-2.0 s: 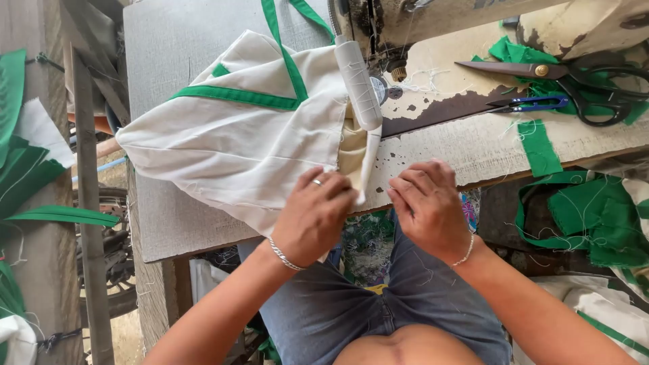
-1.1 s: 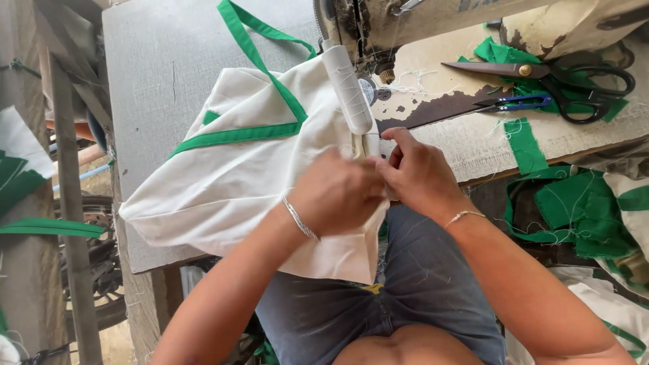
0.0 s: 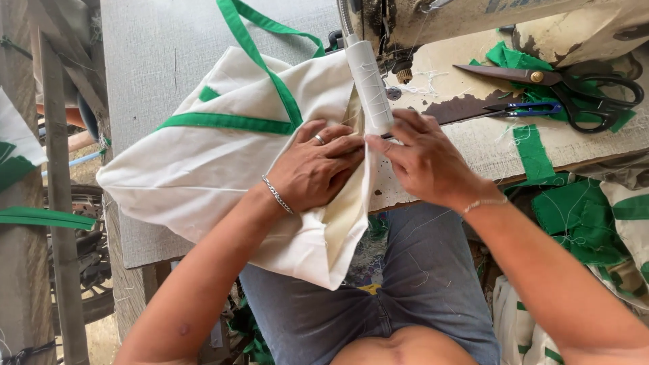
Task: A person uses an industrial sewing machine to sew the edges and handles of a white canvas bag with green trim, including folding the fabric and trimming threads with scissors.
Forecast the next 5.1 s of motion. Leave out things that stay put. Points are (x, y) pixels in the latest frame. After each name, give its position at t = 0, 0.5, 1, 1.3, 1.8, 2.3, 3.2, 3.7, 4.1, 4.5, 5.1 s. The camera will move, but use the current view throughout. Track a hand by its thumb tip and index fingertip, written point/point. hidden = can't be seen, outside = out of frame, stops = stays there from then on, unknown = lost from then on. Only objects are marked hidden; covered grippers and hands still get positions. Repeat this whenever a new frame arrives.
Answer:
white canvas bag with green handles: (243, 162) (238, 163) (242, 159) (243, 159) (245, 162) (247, 159) (249, 167) (250, 166) (250, 164) (253, 164) (253, 131)
left hand: (356, 169)/(365, 159) (353, 169)/(357, 161) (369, 180)/(367, 157) (364, 181)/(363, 156) (369, 182)/(367, 152) (365, 173)/(358, 162) (368, 182)/(370, 166) (375, 172)/(373, 140) (375, 181)/(370, 144) (374, 183)/(366, 148) (367, 152)/(370, 114)
right hand: (387, 151)/(370, 142) (382, 156)/(359, 146) (387, 162)/(362, 150) (385, 160)/(367, 150) (387, 155)/(371, 149) (385, 146)/(375, 140) (374, 155)/(368, 148) (383, 148)/(370, 147) (385, 151)/(374, 148) (379, 153)/(373, 150) (378, 130)/(370, 122)

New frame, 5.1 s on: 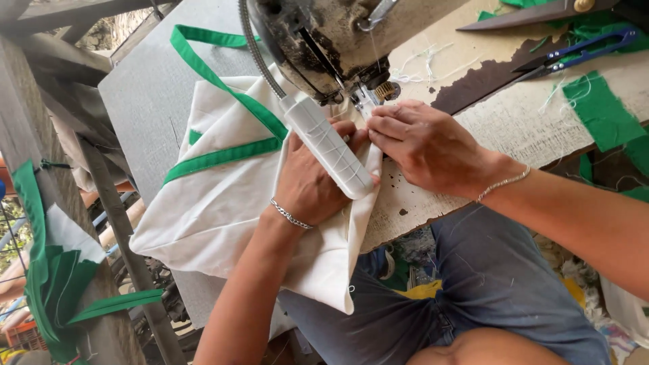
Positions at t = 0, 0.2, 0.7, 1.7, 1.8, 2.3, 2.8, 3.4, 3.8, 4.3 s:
white canvas bag with green handles: (248, 193) (250, 192) (243, 173) (272, 221) (277, 218) (284, 213) (286, 204) (300, 211) (298, 209) (307, 216)
left hand: (375, 176)/(368, 129) (368, 178)/(368, 128) (368, 159)/(357, 108) (388, 361)/(373, 345) (384, 341)/(373, 338) (355, 225)/(359, 195) (376, 197)/(376, 177) (384, 233)/(388, 216) (387, 246)/(388, 207) (392, 285)/(401, 255)
right hand: (383, 142)/(371, 136) (379, 150)/(372, 142) (373, 126)/(365, 118) outside/(307, 345) outside/(343, 338) (395, 257)/(393, 269) (392, 257)/(403, 241) (411, 264)/(397, 228) (397, 273)/(397, 234) (390, 235)/(366, 206)

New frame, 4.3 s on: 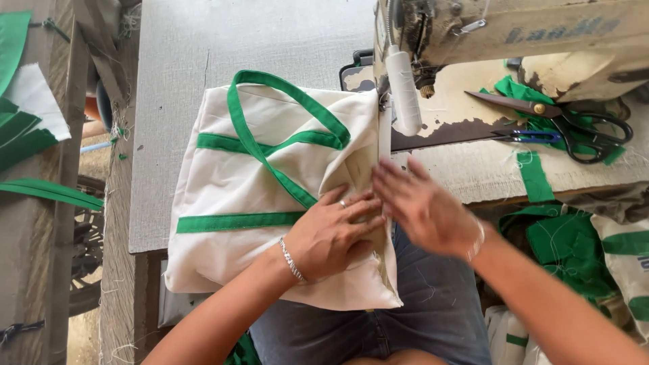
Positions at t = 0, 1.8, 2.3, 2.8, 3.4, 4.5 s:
white canvas bag with green handles: (282, 198) (444, 291) (444, 291) (444, 291) (271, 176) (275, 185)
green fabric zipper panel: hidden hidden hidden (194, 362) (365, 194) (370, 199)
left hand: (372, 247)/(390, 223) (249, 334)/(251, 332) (238, 315)/(241, 313) (206, 342)/(216, 330) (383, 129)/(378, 109) (384, 154)/(384, 120)

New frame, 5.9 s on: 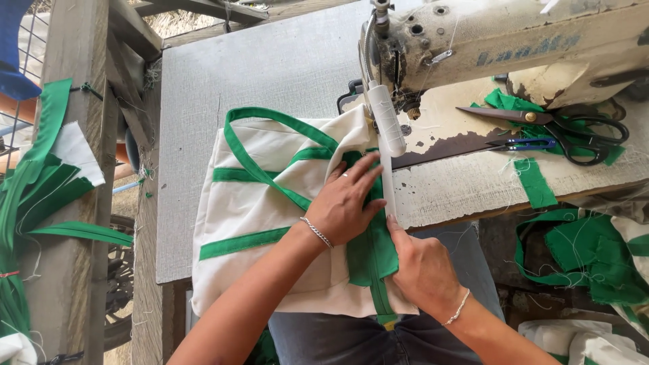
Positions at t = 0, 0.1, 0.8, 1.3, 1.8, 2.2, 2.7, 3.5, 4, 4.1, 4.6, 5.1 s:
white canvas bag with green handles: (294, 218) (294, 216) (296, 219) (283, 224) (275, 234) (275, 226) (290, 204) (284, 190) (280, 202) (282, 200) stops
green fabric zipper panel: (371, 235) (372, 238) (377, 236) (377, 239) (381, 231) (379, 215) (385, 194) (379, 208) (399, 193) (390, 192) (382, 193) (379, 193)
left hand: (383, 203)/(381, 167) (383, 205)/(383, 173) (377, 187)/(385, 171) (381, 188)/(387, 167) (385, 179)/(388, 158) (383, 171)/(381, 147) (391, 282)/(393, 229) (363, 308)/(338, 258) (409, 253)/(427, 237) (388, 246)/(407, 221) (390, 244)/(397, 235) (394, 252)/(396, 244)
right hand: (408, 264)/(390, 215) (412, 259)/(390, 215) (381, 200)/(378, 176) (381, 198)/(376, 175) (384, 190)/(378, 168) (384, 176)/(377, 153) (431, 224)/(433, 232) (387, 275)/(383, 260) (390, 283)/(390, 282) (394, 280)/(396, 278) (418, 269)/(419, 268) (418, 251)/(411, 247)

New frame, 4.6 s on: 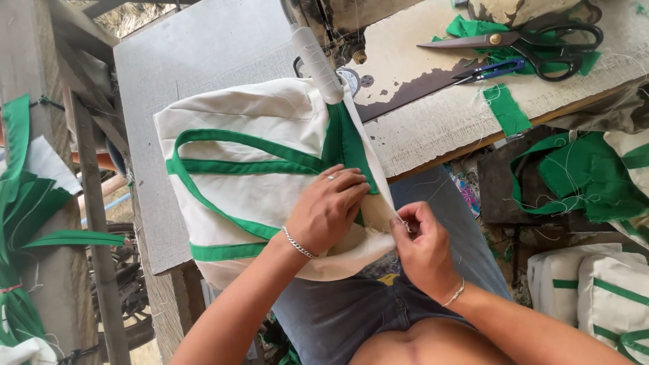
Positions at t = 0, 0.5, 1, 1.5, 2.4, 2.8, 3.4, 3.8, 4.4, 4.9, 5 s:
white canvas bag with green handles: (269, 182) (268, 184) (267, 185) (271, 186) (263, 176) (228, 153) (224, 163) (219, 166) (230, 164) (225, 161) (224, 161)
green fabric zipper panel: (348, 150) (345, 151) (347, 151) (350, 159) (340, 165) (284, 162) (290, 165) (283, 168) (297, 165) stops
left hand: (365, 200)/(370, 189) (369, 207)/(370, 198) (368, 228)/(382, 211) (385, 272)/(381, 231) (365, 253)/(353, 231) (260, 245)/(251, 224) (291, 247)/(281, 243) (253, 266)/(254, 248) (292, 249)/(282, 242) (273, 257)/(269, 262) (264, 264)/(266, 267)
right hand: (397, 220)/(398, 219) (394, 202)/(389, 199) (389, 215)/(383, 195) (379, 232)/(378, 221) (360, 231)/(368, 232) (277, 230)/(283, 229) (299, 224)/(301, 229) (298, 218)/(297, 224) (308, 232)/(308, 236) (299, 235)/(292, 228) (301, 227)/(295, 227)

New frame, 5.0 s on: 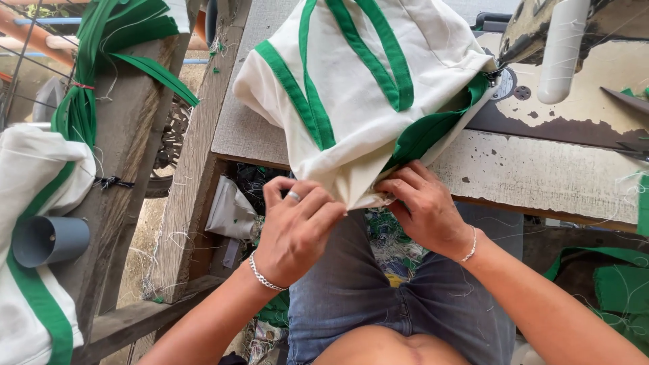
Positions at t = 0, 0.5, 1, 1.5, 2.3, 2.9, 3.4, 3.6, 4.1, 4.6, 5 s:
left hand: (342, 209)/(341, 213) (360, 217)/(364, 210) (356, 196)/(356, 198) (360, 212)/(355, 221) (337, 204)/(333, 206) (327, 206)/(321, 203) (323, 196)/(324, 193) (335, 201)/(324, 192) (351, 207)/(348, 191) (364, 195)/(362, 197) (361, 198)/(367, 198)
right hand: (381, 194)/(379, 191) (385, 198)/(377, 193) (382, 205)/(373, 190) (395, 183)/(392, 193) (387, 190)/(390, 195) (383, 186)/(379, 188) (374, 197)/(375, 192) (377, 198)/(376, 192) (377, 194)/(376, 194) (389, 194)/(383, 187) (392, 197)/(396, 194)

